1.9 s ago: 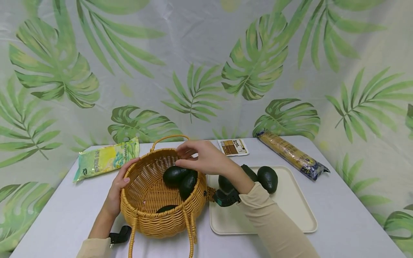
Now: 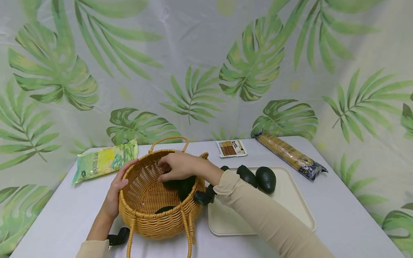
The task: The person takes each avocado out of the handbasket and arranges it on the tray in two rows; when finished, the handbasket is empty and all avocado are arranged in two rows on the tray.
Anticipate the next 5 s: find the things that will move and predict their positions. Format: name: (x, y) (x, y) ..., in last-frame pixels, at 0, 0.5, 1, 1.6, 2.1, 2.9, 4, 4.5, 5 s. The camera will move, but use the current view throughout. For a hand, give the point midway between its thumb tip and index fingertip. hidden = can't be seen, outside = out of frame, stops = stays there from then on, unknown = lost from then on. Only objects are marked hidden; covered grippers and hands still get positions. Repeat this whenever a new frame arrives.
dark green avocado: (172, 182) (172, 182) (172, 182) (169, 180) (164, 187) (163, 195) stops
right hand: (161, 172) (160, 174) (160, 174) (161, 181) (162, 185) (160, 193) (160, 191) (165, 190) (165, 192)

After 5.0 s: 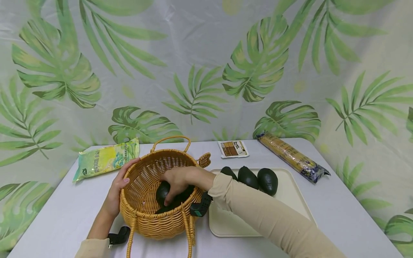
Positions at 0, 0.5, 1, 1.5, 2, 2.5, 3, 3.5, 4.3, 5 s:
dark green avocado: (165, 193) (165, 193) (162, 191) (157, 192) (158, 193) (158, 197) (159, 196) (159, 190) (168, 190) (178, 191)
right hand: (166, 191) (166, 192) (162, 189) (156, 188) (157, 191) (158, 194) (156, 192) (154, 186) (163, 187) (176, 187)

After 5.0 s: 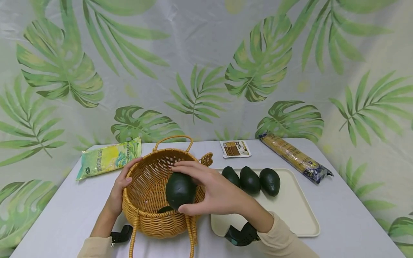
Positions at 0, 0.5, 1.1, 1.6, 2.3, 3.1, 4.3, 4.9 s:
dark green avocado: (181, 191) (197, 192) (215, 187) (231, 187) (239, 201) (235, 214) (235, 213) (233, 217)
right hand: (178, 187) (195, 189) (214, 185) (228, 186) (235, 198) (231, 213) (232, 214) (233, 207)

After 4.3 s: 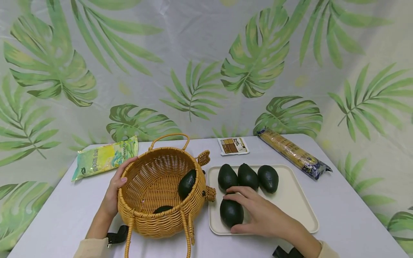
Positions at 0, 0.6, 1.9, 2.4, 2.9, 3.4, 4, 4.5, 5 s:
dark green avocado: (232, 212) (229, 220) stops
right hand: (229, 212) (230, 206) (208, 177) (189, 176) (172, 178) (157, 186) (148, 197) (148, 188) (157, 180)

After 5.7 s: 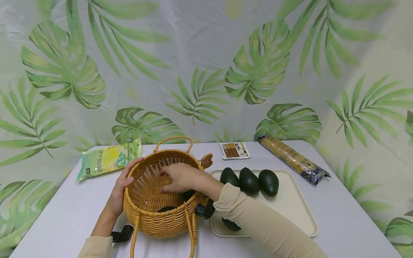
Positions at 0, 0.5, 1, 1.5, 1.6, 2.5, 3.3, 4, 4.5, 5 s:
dark green avocado: (188, 194) (188, 194) (183, 194) (183, 195) (183, 195) (174, 196) (171, 195) (166, 193) (162, 191) (159, 186)
right hand: (163, 181) (166, 181) (173, 188) (176, 189) (177, 189) (175, 197) (171, 193) (167, 189) (162, 188) (160, 183)

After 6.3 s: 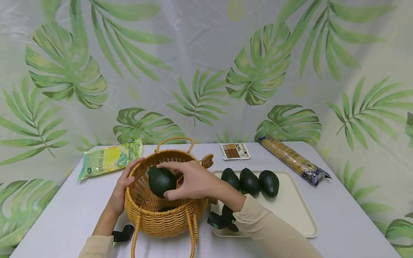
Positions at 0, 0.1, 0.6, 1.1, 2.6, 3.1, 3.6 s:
dark green avocado: (163, 182) (163, 181) (168, 181) (174, 179) (208, 182) (222, 185) (232, 191)
right hand: (165, 180) (166, 179) (171, 178) (179, 176) (214, 180) (227, 182) (238, 186)

